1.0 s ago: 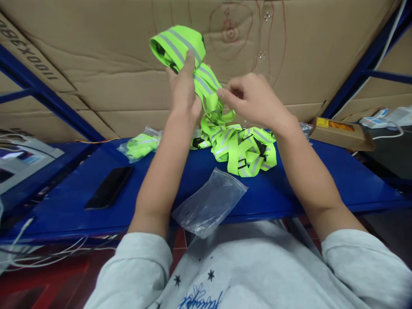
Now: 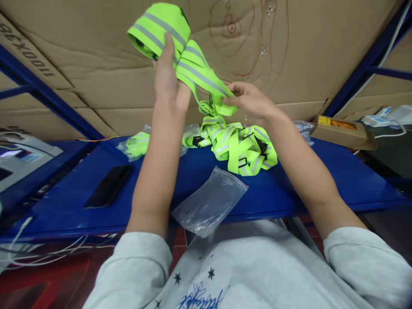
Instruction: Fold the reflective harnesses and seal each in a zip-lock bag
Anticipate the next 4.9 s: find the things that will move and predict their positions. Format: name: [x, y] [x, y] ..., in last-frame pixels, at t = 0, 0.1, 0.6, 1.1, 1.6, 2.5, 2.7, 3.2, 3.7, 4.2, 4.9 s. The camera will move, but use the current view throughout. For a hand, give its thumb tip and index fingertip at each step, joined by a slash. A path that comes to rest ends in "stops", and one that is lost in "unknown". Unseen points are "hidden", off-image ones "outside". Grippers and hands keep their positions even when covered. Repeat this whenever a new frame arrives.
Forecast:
neon reflective harness: [180, 56] [179, 54] [201, 55] [217, 71] [222, 72] [219, 79] [230, 91] [240, 103] [231, 153] [236, 144] [236, 148]
left hand: [168, 37]/[179, 25] [164, 35]/[176, 29] [204, 49]/[209, 43] [224, 81]/[221, 56] [230, 89]/[232, 66] [219, 73]/[226, 65] [235, 102]/[238, 92] [239, 78]/[255, 95] [226, 160]/[224, 134] [233, 159]/[232, 130] [234, 161]/[233, 151]
right hand: [220, 103]/[222, 97] [222, 105]/[223, 100] [221, 114]/[224, 119] [241, 78]/[250, 20] [231, 68]/[231, 42] [243, 76]/[233, 42] [233, 96]/[231, 83] [251, 106]/[239, 90] [238, 152]/[231, 131] [239, 158]/[239, 143] [246, 156]/[240, 137]

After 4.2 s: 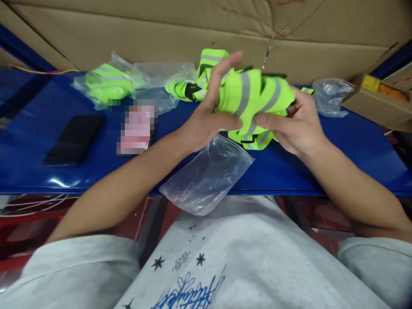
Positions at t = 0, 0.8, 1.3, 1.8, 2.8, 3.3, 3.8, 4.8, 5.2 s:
neon reflective harness: [252, 96] [254, 103] [231, 99] [255, 89] [298, 70] [274, 96] [256, 116] [249, 126] [247, 130]
clear zip-lock bag: [207, 175] [207, 175] [207, 175] [207, 175] [235, 120] [211, 125] [209, 129] [202, 132] [203, 132]
left hand: [244, 121]/[248, 70] [248, 125]/[247, 107] [242, 106]/[241, 91] [257, 145]/[242, 83] [240, 151]/[244, 84] [243, 156]/[231, 89] [245, 151]/[232, 106] [243, 165]/[239, 105] [242, 162]/[239, 106]
right hand: [254, 121]/[256, 96] [267, 118]/[264, 82] [242, 148]/[243, 88] unknown

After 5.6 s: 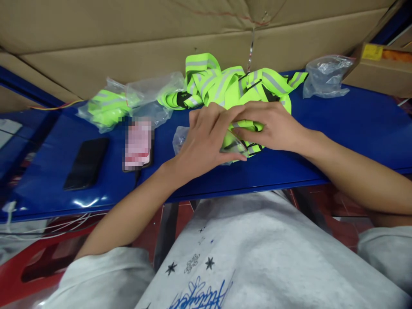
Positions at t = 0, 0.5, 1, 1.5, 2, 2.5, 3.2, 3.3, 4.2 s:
neon reflective harness: [239, 133] [237, 134] [233, 137] [237, 137] [237, 139] [231, 133] [232, 130] stops
clear zip-lock bag: [203, 142] [199, 150] [199, 149] [201, 151] [204, 150] [198, 145] [197, 143] stops
left hand: [248, 165]/[241, 110] [239, 158]/[228, 115] [244, 158]/[235, 114] [243, 162]/[234, 108] [252, 163]/[239, 95] [241, 154]/[229, 98] [245, 151]/[231, 95] [243, 151]/[231, 92] [240, 154]/[228, 89]
right hand: [235, 131]/[229, 128] [238, 131]/[230, 126] [234, 129]/[228, 124] [235, 126]/[236, 129] [235, 121]/[232, 125] [232, 132]/[220, 119] [231, 142]/[217, 115] [231, 148]/[216, 114] [232, 135]/[225, 108]

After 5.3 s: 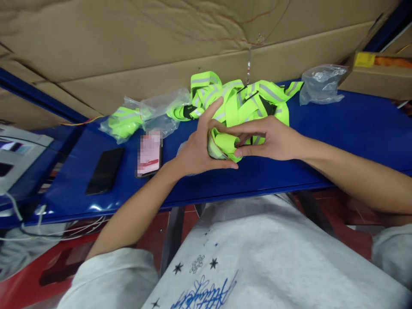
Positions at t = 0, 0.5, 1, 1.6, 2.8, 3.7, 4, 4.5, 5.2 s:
neon reflective harness: [223, 145] [223, 142] [223, 142] [223, 143] [223, 147] [211, 154] [207, 167] [205, 170] [213, 160]
clear zip-lock bag: [206, 151] [205, 147] [206, 148] [206, 150] [212, 150] [208, 156] [209, 164] [207, 168] [215, 157]
left hand: [239, 168]/[222, 98] [238, 163]/[226, 96] [229, 159]/[234, 114] [229, 157]/[235, 116] [237, 163]/[238, 115] [232, 144]/[225, 119] [241, 151]/[235, 135] [220, 125]/[224, 138] [216, 115]/[224, 126]
right hand: [235, 154]/[218, 134] [234, 148]/[218, 129] [237, 139]/[228, 121] [238, 140]/[230, 125] [232, 138]/[229, 131] [232, 146]/[215, 134] [228, 168]/[218, 159] [229, 158]/[225, 149] [235, 122]/[245, 125]

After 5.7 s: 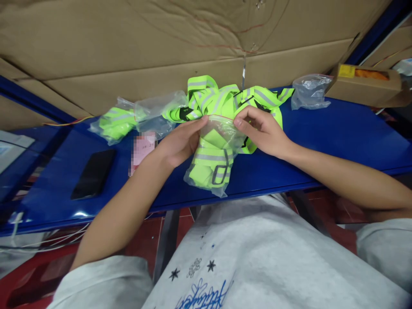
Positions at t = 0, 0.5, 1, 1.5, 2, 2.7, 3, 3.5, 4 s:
neon reflective harness: [210, 160] [207, 153] [206, 156] [206, 157] [207, 149] [205, 151] [209, 156] [212, 162] [212, 168]
clear zip-lock bag: [212, 155] [210, 148] [209, 151] [208, 151] [210, 143] [207, 144] [212, 149] [214, 155] [215, 161]
left hand: [210, 116]/[219, 125] [206, 110]/[211, 124] [207, 115]/[209, 123] [208, 114]/[212, 122] [202, 106]/[207, 113] [188, 94]/[207, 110] [202, 107]/[214, 115] [210, 112]/[219, 123] [218, 121]/[227, 131]
right hand: [234, 124]/[236, 129] [242, 113]/[245, 128] [233, 129]/[241, 133] [232, 133]/[240, 135] [234, 125]/[239, 123] [234, 128]/[245, 129] [233, 129]/[242, 131] [231, 134]/[243, 136] [229, 141]/[237, 140]

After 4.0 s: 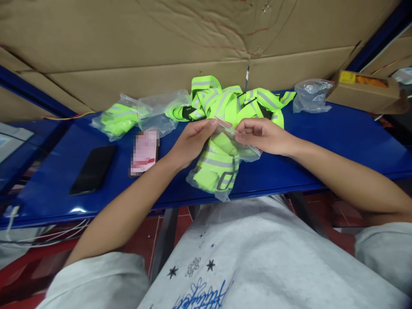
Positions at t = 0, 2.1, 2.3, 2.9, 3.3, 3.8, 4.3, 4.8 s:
neon reflective harness: [216, 167] [74, 132] [88, 132] [82, 133] stops
clear zip-lock bag: [219, 160] [74, 130] [88, 131] [82, 133] stops
neon reflective harness: [251, 109] [251, 109] [251, 109] [251, 109] [251, 109] [251, 109] [244, 121] [248, 124]
left hand: [223, 121]/[230, 131] [80, 121]/[77, 125] [94, 119]/[97, 129] [208, 118]/[209, 98] [206, 131]/[203, 114] [216, 133]/[217, 115] [231, 129]/[224, 123] [229, 147]/[228, 129]
right hand: [232, 141]/[240, 141] [234, 132]/[240, 140] [234, 134]/[238, 141] [234, 137]/[236, 143] [233, 141]/[236, 146] [237, 130]/[232, 129] [244, 119]/[241, 98] [225, 175]/[217, 181]

